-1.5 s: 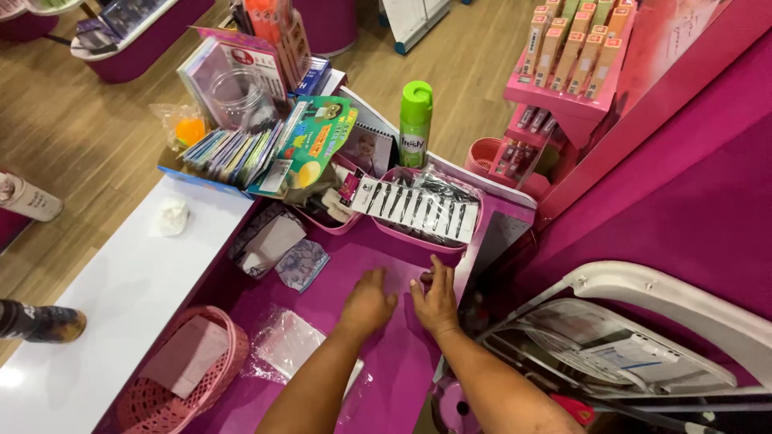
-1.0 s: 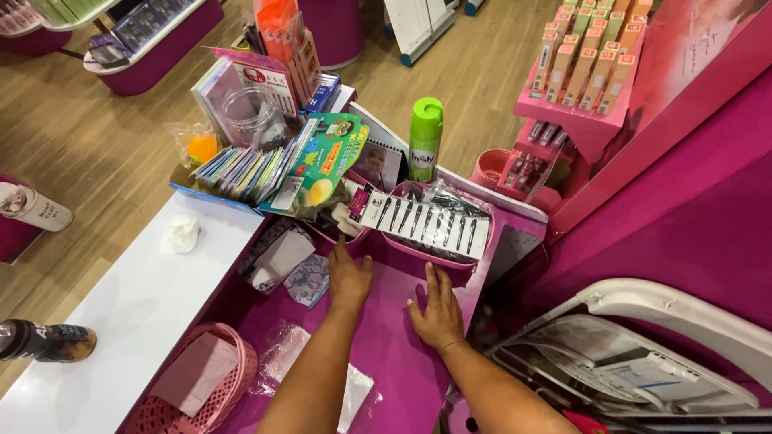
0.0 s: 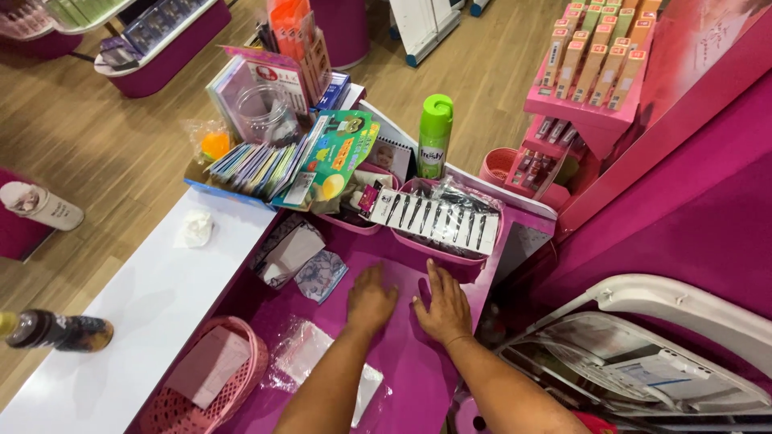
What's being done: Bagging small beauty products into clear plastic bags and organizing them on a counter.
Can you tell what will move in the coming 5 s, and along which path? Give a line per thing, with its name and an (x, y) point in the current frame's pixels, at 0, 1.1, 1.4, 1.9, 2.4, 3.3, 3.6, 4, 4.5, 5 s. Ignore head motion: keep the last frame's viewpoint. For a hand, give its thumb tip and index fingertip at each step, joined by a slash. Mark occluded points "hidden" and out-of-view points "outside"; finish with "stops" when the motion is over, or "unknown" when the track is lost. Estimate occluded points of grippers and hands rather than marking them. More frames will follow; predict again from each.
blue-and-white patterned tissue pack: (299, 257) (314, 247) (309, 253) (331, 269) (321, 358) (309, 396) (344, 374) stops
left hand: (397, 289)/(382, 263) (322, 287)/(297, 274) (330, 288)/(283, 268) (345, 294)/(295, 278) (346, 378)/(287, 373) (371, 343)/(345, 312) (371, 285)/(354, 268) (356, 243)/(339, 223) (344, 235)/(321, 204) (340, 264)/(331, 263)
right hand: (415, 301)/(430, 259) (363, 315)/(360, 277) (362, 321)/(355, 280) (377, 336)/(381, 294) (351, 371)/(344, 333) (341, 309)/(336, 313) (373, 279)/(375, 279) (368, 291)/(374, 271) (352, 256)/(353, 256) (345, 251)/(356, 240)

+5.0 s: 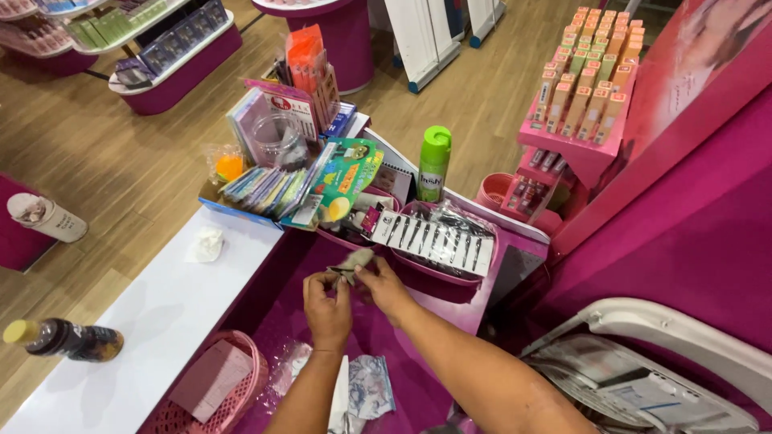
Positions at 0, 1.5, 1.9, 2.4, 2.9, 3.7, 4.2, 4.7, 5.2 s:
white card of black hair clips: (431, 242) (431, 242) (431, 242) (397, 286) (381, 300) (374, 308) (332, 330) (330, 345) (337, 344)
pink tub of hair clip packets: (442, 253) (442, 253) (439, 253) (414, 293) (400, 302) (375, 312) stops
clear bag of black hair clips: (460, 222) (460, 222) (460, 222) (460, 222) (460, 222) (460, 222) (387, 312) (381, 309) (377, 305)
beige cloth: (355, 262) (361, 201) stops
left hand: (342, 281)/(334, 279) (336, 221)/(329, 218) (365, 256)/(356, 248) (402, 303)/(394, 279) (383, 334)/(378, 305) (384, 338)/(354, 313) (330, 345)/(323, 323) (325, 364)/(324, 344) (331, 360)/(330, 342)
right hand: (349, 268)/(359, 258) (400, 300)/(403, 280) (411, 292)/(420, 276) (377, 351)/(384, 327) (426, 315)/(441, 278) (400, 345)/(416, 316) (409, 333)/(418, 315) (394, 328)/(411, 309) (399, 314)/(403, 307)

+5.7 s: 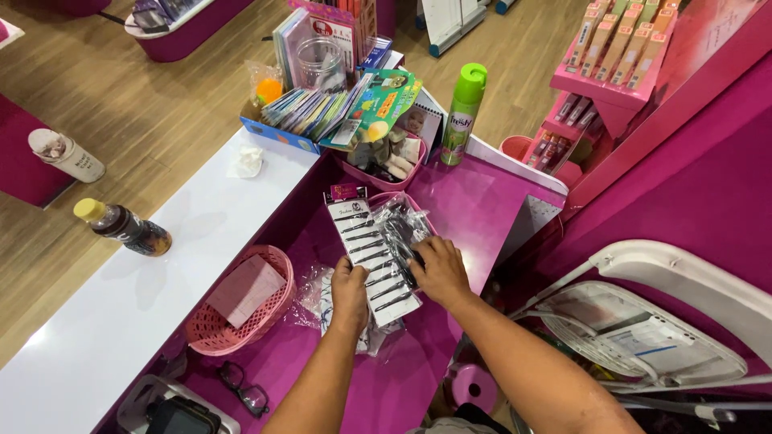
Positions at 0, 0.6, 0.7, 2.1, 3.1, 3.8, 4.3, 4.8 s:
white card of black hair clips: (372, 258) (374, 252) (385, 247) (344, 229) (337, 237) stops
pink tub of hair clip packets: (397, 241) (400, 240) (397, 240) (359, 244) (357, 250) stops
clear bag of black hair clips: (403, 233) (408, 233) (411, 233) (379, 229) (367, 216) stops
pink tub of assorted beauty items: (385, 159) (385, 159) (385, 159) (385, 159) (388, 160) (408, 192) (418, 203) (417, 204)
beige cloth: (390, 140) (390, 140) (390, 140) (390, 140) (390, 140) (390, 140) (390, 140) (422, 188)
left hand: (364, 271)/(363, 258) (373, 266)/(353, 245) (382, 258)/(353, 236) (384, 256)/(352, 240) (411, 277)/(395, 242) (415, 263)/(397, 242) (404, 239)/(394, 219) (404, 241)/(394, 225)
right hand: (410, 263)/(413, 249) (415, 255)/(428, 245) (421, 246)/(429, 245) (379, 245)/(378, 227) (400, 210)/(398, 179) (431, 251)/(428, 231) (430, 236)/(437, 230) (430, 229)/(419, 200)

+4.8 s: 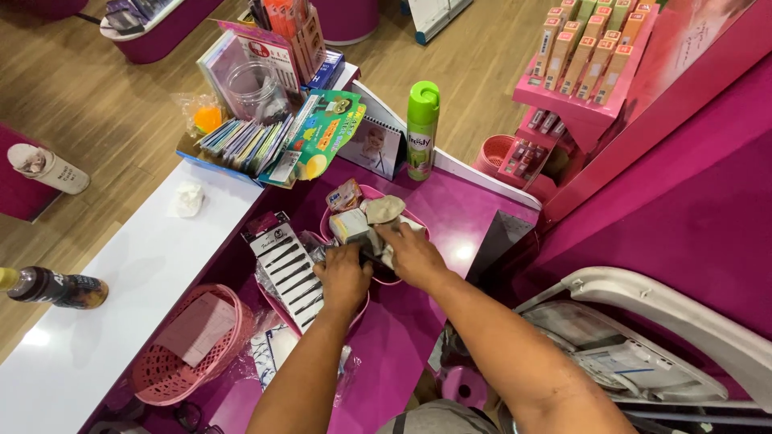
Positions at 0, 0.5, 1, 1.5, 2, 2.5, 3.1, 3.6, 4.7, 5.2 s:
black stapler: (368, 250) (365, 251) (366, 255) (365, 254) (359, 250) (377, 237) (301, 296) outside outside outside
left hand: (368, 267)/(358, 249) (361, 266)/(356, 249) (358, 266)/(353, 250) (351, 262)/(344, 247) (361, 248)/(349, 237) (341, 236)/(337, 231) (295, 276)/(279, 275) (201, 421)/(190, 425) outside outside
right hand: (393, 257)/(379, 226) (392, 252)/(397, 238) (388, 261)/(375, 222) (404, 252)/(394, 218) (373, 275)/(369, 239) (380, 251)/(388, 221) (316, 269)/(316, 262) (232, 394)/(230, 372) outside outside

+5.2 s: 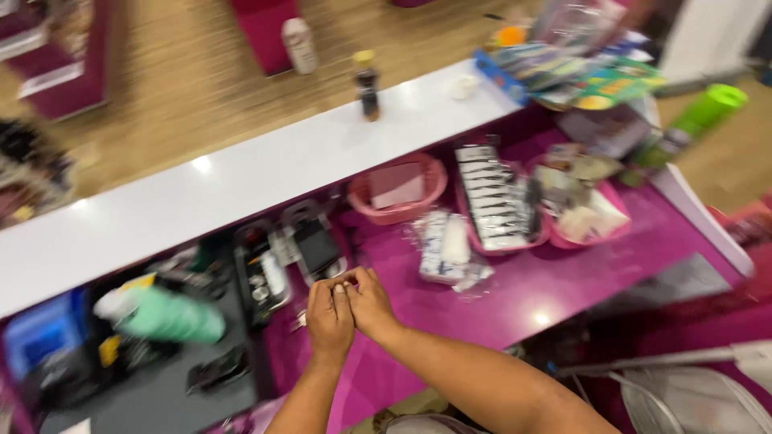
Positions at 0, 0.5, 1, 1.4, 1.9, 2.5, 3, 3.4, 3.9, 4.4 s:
small iridescent white box: (555, 186) (555, 186) (555, 186) (538, 186) (532, 196) (569, 184) (584, 206) (589, 221) (587, 222) (575, 218)
left hand: (337, 287)/(346, 281) (533, 227)/(537, 227) (559, 260)/(546, 249) (559, 259)/(541, 248) (546, 259)/(528, 255) (549, 253)/(537, 249) (536, 238)/(530, 229) (532, 231)/(533, 227) (529, 214)/(527, 207) (522, 214)/(525, 208)
right hand: (347, 285)/(344, 282) (529, 232)/(523, 225) (576, 195)/(575, 191) (531, 205)/(538, 190) (521, 218)/(532, 178) (552, 204)/(575, 185) (569, 216)/(591, 207) (577, 223)/(588, 218) (575, 223)/(588, 218) (564, 223)/(586, 215)

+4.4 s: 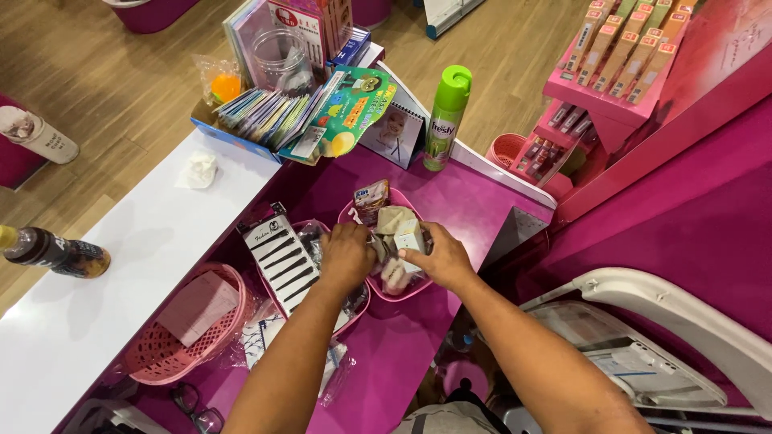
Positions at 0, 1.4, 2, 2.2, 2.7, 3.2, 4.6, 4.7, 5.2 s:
small iridescent white box: (409, 244) (380, 241) (341, 230) (344, 235) (348, 238) (352, 239) (405, 274) (397, 267) (338, 224)
left hand: (367, 249)/(366, 240) (385, 245)/(360, 216) (340, 232)/(314, 218) (341, 236)/(316, 224) (345, 239)/(322, 226) (350, 239)/(329, 226) (409, 280)/(398, 248) (399, 273)/(386, 242) (334, 223)/(317, 209)
right hand: (403, 253)/(420, 226) (393, 270)/(395, 221) (413, 255)/(424, 237) (410, 252)/(425, 236) (410, 247)/(426, 228) (414, 236)/(421, 220) (395, 216)/(403, 208) (393, 218)/(402, 212) (393, 259)/(395, 250)

